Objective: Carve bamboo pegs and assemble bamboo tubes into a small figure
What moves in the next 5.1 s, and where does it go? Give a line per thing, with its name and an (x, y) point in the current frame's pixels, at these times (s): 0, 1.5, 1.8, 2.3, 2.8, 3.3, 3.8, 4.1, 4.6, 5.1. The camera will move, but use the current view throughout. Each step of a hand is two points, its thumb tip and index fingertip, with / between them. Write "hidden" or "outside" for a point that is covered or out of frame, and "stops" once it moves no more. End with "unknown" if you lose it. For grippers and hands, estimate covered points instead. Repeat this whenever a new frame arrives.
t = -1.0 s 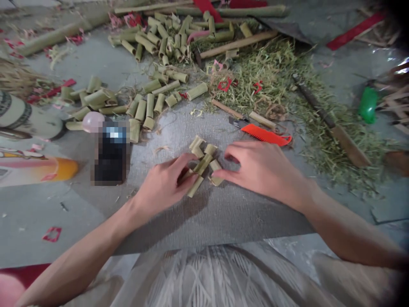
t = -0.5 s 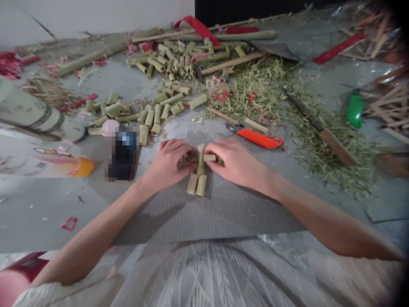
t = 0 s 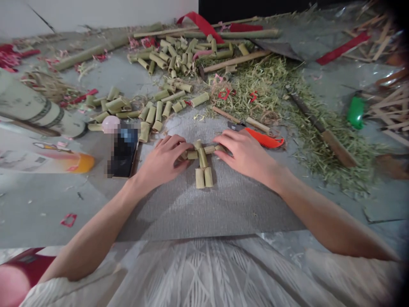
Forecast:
bamboo tube figure: (203, 161) (203, 153) (203, 153) (204, 153) (204, 152) (206, 153) (207, 155) (208, 154) (209, 154) (205, 154)
short bamboo piece: hidden (220, 164) (217, 166) (218, 167) (223, 167) (221, 177) (221, 177) (221, 177) (222, 176) (217, 179)
left hand: (188, 159)/(192, 149) (196, 176)/(199, 175) (197, 175)/(199, 175) (194, 176)/(202, 176) (198, 178)/(200, 175) (197, 177)/(200, 176) (198, 178)/(201, 179) (198, 178)/(202, 178) (199, 178)/(205, 178) (197, 173)/(201, 176)
right hand: (216, 151)/(213, 147) (223, 169)/(216, 161) (218, 168)/(213, 163) (219, 172)/(212, 163) (223, 171)/(215, 168) (220, 179)/(204, 172) (221, 179)/(207, 176) (222, 179)/(207, 176) (221, 177)/(209, 176) (217, 178)/(204, 169)

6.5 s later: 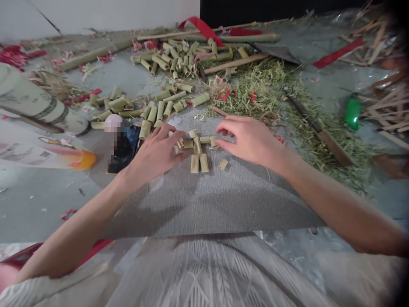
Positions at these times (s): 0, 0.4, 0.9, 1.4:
bamboo tube figure: (198, 150) (198, 144) (194, 120) (194, 115)
left hand: (185, 150)/(187, 137) (187, 139)/(183, 136) (181, 123)/(183, 117) (181, 122)/(184, 114)
right hand: (216, 141)/(217, 137) (208, 136)/(207, 134) (209, 124)/(207, 119) (209, 122)/(201, 116)

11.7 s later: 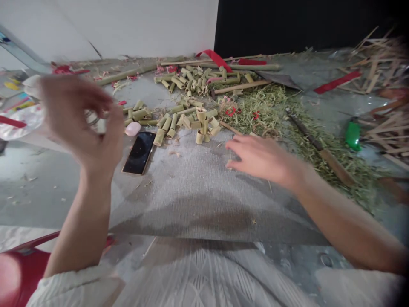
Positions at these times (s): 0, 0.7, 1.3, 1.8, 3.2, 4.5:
bamboo tube figure: (203, 125) (204, 125) (204, 126) (202, 124) (210, 109) (208, 111)
right hand: (230, 159)/(231, 153) (215, 132)/(214, 129) (220, 130)/(214, 128) (207, 142)/(204, 131) (206, 128)/(211, 123) (210, 127)/(213, 122)

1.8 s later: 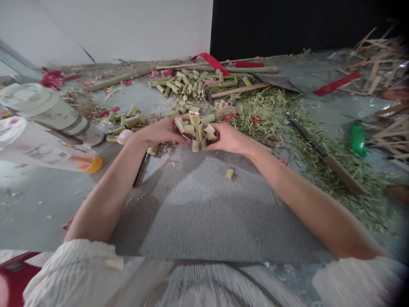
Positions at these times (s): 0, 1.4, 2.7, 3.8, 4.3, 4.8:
bamboo tube figure: (198, 131) (206, 116) (204, 119) (204, 126) stops
right hand: (204, 150)/(201, 138) (203, 137)/(208, 131) (206, 136)/(210, 129) (212, 137)/(214, 132) (210, 139)/(210, 135) (211, 138)/(209, 133)

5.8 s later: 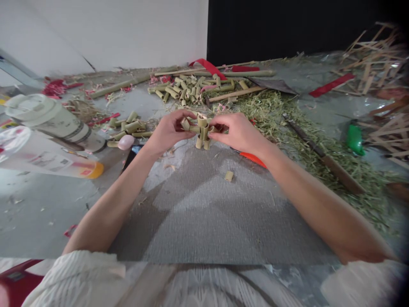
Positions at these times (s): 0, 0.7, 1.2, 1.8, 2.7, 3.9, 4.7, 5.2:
short bamboo piece: (229, 177) (229, 177) (229, 177) (229, 177) (229, 177) (216, 183) (216, 182) hidden
short bamboo piece: hidden hidden hidden hidden hidden hidden (186, 157) (199, 201)
right hand: (209, 135)/(207, 135) (210, 135)/(209, 138) (212, 134)/(209, 140) (213, 138)/(209, 138) (223, 174)/(227, 167) (213, 186)/(210, 183) (214, 185)/(212, 180) (212, 189)/(205, 175)

